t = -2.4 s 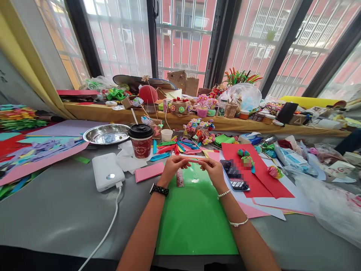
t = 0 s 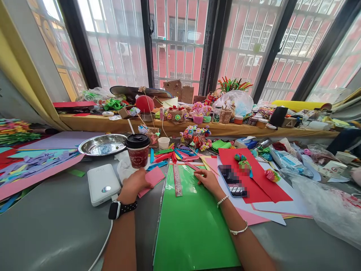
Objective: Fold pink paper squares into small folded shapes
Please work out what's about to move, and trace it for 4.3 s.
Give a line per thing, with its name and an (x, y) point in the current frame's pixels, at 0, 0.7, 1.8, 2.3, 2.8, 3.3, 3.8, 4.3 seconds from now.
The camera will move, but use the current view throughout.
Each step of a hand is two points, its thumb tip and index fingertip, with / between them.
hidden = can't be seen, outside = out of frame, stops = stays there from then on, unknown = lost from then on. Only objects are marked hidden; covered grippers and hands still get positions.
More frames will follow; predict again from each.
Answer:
stack of pink papers: (152, 179) (188, 176) (185, 174) (173, 165) (177, 173) (176, 183) stops
pink paper sheet: hidden hidden (196, 166) (199, 166) (196, 167) (192, 168) (188, 172) (189, 170)
left hand: (151, 185)/(147, 176) (194, 176)/(195, 171) (189, 165)/(193, 173) (177, 164)/(175, 166) (177, 171)/(173, 165) (183, 165)/(181, 160) (183, 167)/(180, 167) (186, 169)/(186, 170)
right hand: (196, 175)/(193, 174) (193, 173)/(194, 176) (202, 167)/(202, 172) (204, 166)/(204, 169) (205, 165)/(201, 163) (198, 171)/(197, 158) (195, 174)/(195, 169) (196, 173)/(195, 166)

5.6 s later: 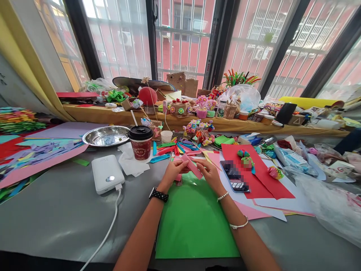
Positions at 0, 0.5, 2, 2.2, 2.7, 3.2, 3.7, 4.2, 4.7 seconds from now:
pink paper sheet: (192, 167) (196, 174) (194, 177) (195, 179) (196, 180) (196, 179) (196, 180) (193, 171) (193, 171)
left hand: (190, 162)/(191, 165) (195, 168)/(193, 171) (195, 170)/(194, 171) (195, 170)/(195, 172) (195, 173)/(195, 173) (196, 172)/(196, 174) (196, 173)/(196, 174) (192, 166)/(193, 168) (192, 165)/(192, 167)
right hand: (198, 165)/(193, 162) (196, 167)/(195, 168) (197, 166)/(196, 169) (197, 166)/(195, 169) (196, 167)/(196, 169) (196, 166)/(197, 169) (196, 166)/(197, 169) (195, 167)/(195, 169) (194, 168)/(194, 170)

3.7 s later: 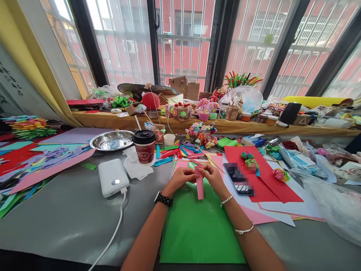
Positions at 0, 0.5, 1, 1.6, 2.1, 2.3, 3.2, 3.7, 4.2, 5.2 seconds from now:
pink paper sheet: (200, 183) (197, 174) (196, 174) (195, 172) stops
left hand: (199, 176)/(200, 177) (195, 169)/(196, 171) (195, 168)/(195, 170) (193, 166)/(193, 169) (196, 169)/(195, 172) (196, 168)/(195, 171) (195, 171)/(195, 171) (192, 169)/(191, 170) (192, 169)/(191, 172) (192, 169)/(195, 169)

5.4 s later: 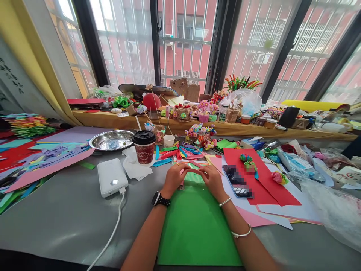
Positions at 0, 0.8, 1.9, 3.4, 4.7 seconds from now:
left hand: (190, 170)/(192, 170) (188, 169)/(190, 168) (184, 165)/(186, 165) (192, 168)/(192, 159) (190, 169)/(193, 168)

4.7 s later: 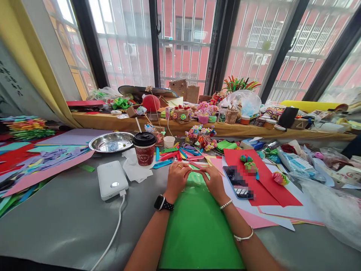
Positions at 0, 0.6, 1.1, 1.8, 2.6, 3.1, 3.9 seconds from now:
pink paper sheet: (196, 171) (196, 169) (196, 172) (196, 169) (192, 169) (193, 171) (198, 180)
left hand: (190, 170)/(193, 169) (190, 169)/(192, 168) (193, 171)/(196, 169) (188, 168)/(190, 167) (193, 171)/(196, 161) (195, 171)/(197, 163) (198, 173)/(198, 178)
right hand: (202, 171)/(199, 171) (204, 169)/(202, 170) (201, 172)/(198, 172) (204, 169)/(203, 170) (200, 173)/(198, 175) (197, 177)/(196, 176) (203, 170)/(201, 167)

